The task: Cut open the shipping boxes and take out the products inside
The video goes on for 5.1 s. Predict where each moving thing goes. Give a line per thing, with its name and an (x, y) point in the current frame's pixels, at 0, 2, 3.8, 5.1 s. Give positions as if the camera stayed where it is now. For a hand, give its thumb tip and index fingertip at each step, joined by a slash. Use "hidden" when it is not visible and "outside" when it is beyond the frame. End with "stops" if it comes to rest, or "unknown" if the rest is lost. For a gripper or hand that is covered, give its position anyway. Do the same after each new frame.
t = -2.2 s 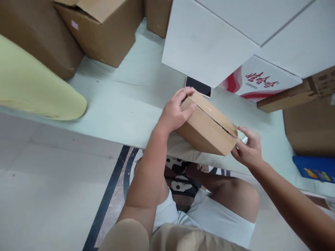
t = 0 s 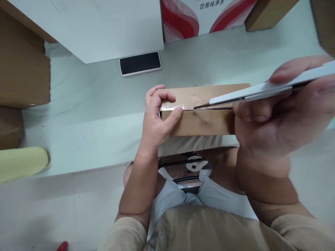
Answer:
small brown shipping box: (203, 110) (218, 116) (233, 112) (252, 112)
white utility knife: (270, 89) outside (241, 93) (241, 93)
white Su-per Meal box: hidden (213, 113) (213, 113) (226, 111)
left hand: (183, 108)/(174, 102) (161, 103)/(155, 89) (124, 121)/(148, 120) (204, 120)/(222, 102)

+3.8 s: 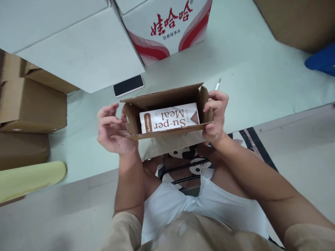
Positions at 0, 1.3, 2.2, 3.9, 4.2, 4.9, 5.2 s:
small brown shipping box: (166, 113) (175, 110) (173, 109) (166, 120) stops
white Su-per Meal box: (169, 119) (180, 113) (179, 104) (120, 194) (130, 185) (152, 171) (166, 185)
left hand: (97, 130)/(120, 128) (169, 122)/(183, 105) (170, 122)/(177, 97) (118, 196)/(151, 168) (139, 183)/(156, 173) (152, 190)/(139, 169) (122, 192)/(123, 173)
right hand: (206, 127)/(198, 111) (201, 128)/(195, 108) (203, 125)/(196, 108) (198, 119)/(207, 103) (209, 137)/(217, 125) (171, 164)/(174, 141) (176, 167)/(173, 141)

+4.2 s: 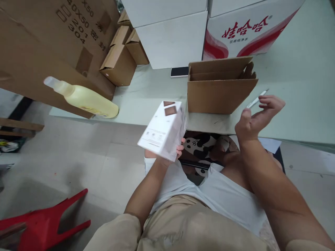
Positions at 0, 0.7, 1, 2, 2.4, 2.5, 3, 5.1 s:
small brown shipping box: (220, 87) (220, 87) (220, 87) (220, 87) (220, 87) (220, 87) (220, 87) (294, 32)
white Su-per Meal box: (164, 130) (186, 124) (194, 135) (191, 116) (211, 17) (208, 28) (215, 21) hidden
left hand: (169, 134)/(180, 136) (180, 136)/(171, 125) (163, 126)/(162, 121) (168, 122)/(172, 110) (194, 4)/(195, 32) unknown
right hand: (244, 112)/(255, 104) (200, 127)/(205, 117) (206, 126)/(207, 113) (201, 135)/(203, 108) (232, 3)/(227, 25) (235, 1)/(227, 25) outside/(233, 19) (300, 79)/(293, 71)

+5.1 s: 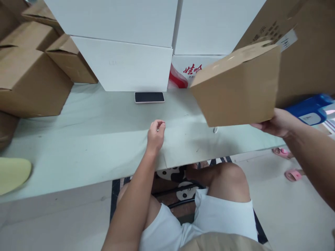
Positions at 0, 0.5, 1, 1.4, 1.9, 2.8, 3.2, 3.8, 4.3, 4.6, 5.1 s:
small brown shipping box: (238, 85) (250, 96) (239, 86) (232, 79) stops
small brown shipping box with pink sticker: (32, 81) (32, 81) (32, 81) (32, 81) (32, 81) outside (2, 99) (8, 134) (34, 123) (79, 133) (153, 136)
left hand: (163, 123)/(165, 124) (166, 124)/(166, 125) (164, 121)/(165, 124) (163, 124)/(165, 126) (134, 129)/(135, 124) (99, 135)/(95, 145) (90, 136)/(93, 144) (45, 158)/(56, 159) (65, 148)/(75, 153) (64, 145)/(78, 150) (119, 122)/(129, 121)
right hand: (252, 116)/(247, 111) (271, 105)/(264, 104) unknown

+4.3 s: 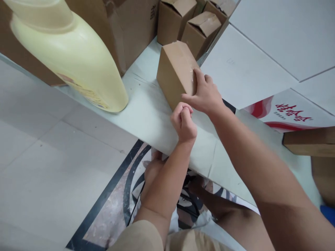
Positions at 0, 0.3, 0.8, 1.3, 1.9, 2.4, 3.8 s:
small brown shipping box with pink sticker: (178, 75) (201, 103) (250, 147) (273, 151) (290, 154) (302, 168) (296, 172)
white utility knife: (269, 172) (269, 172) (269, 172) (293, 175) outside outside (334, 178)
left hand: (186, 108)/(192, 117) (189, 106)/(195, 117) (228, 115)/(229, 117) (249, 132)/(246, 121) (270, 140)/(255, 127) (274, 154)/(271, 148) (282, 169)/(272, 160)
right hand: (182, 96)/(190, 71) (211, 128)/(218, 101) (287, 178)/(286, 184) unknown

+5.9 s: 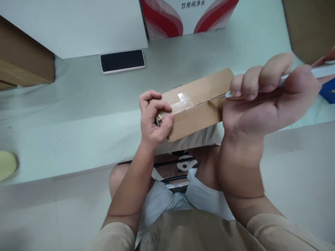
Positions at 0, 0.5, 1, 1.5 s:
small brown shipping box with pink sticker: (196, 106) (203, 107) (205, 108) (189, 111)
left hand: (173, 118)/(168, 111) (151, 122)/(145, 105) (162, 124)/(171, 114) (127, 127)/(157, 120)

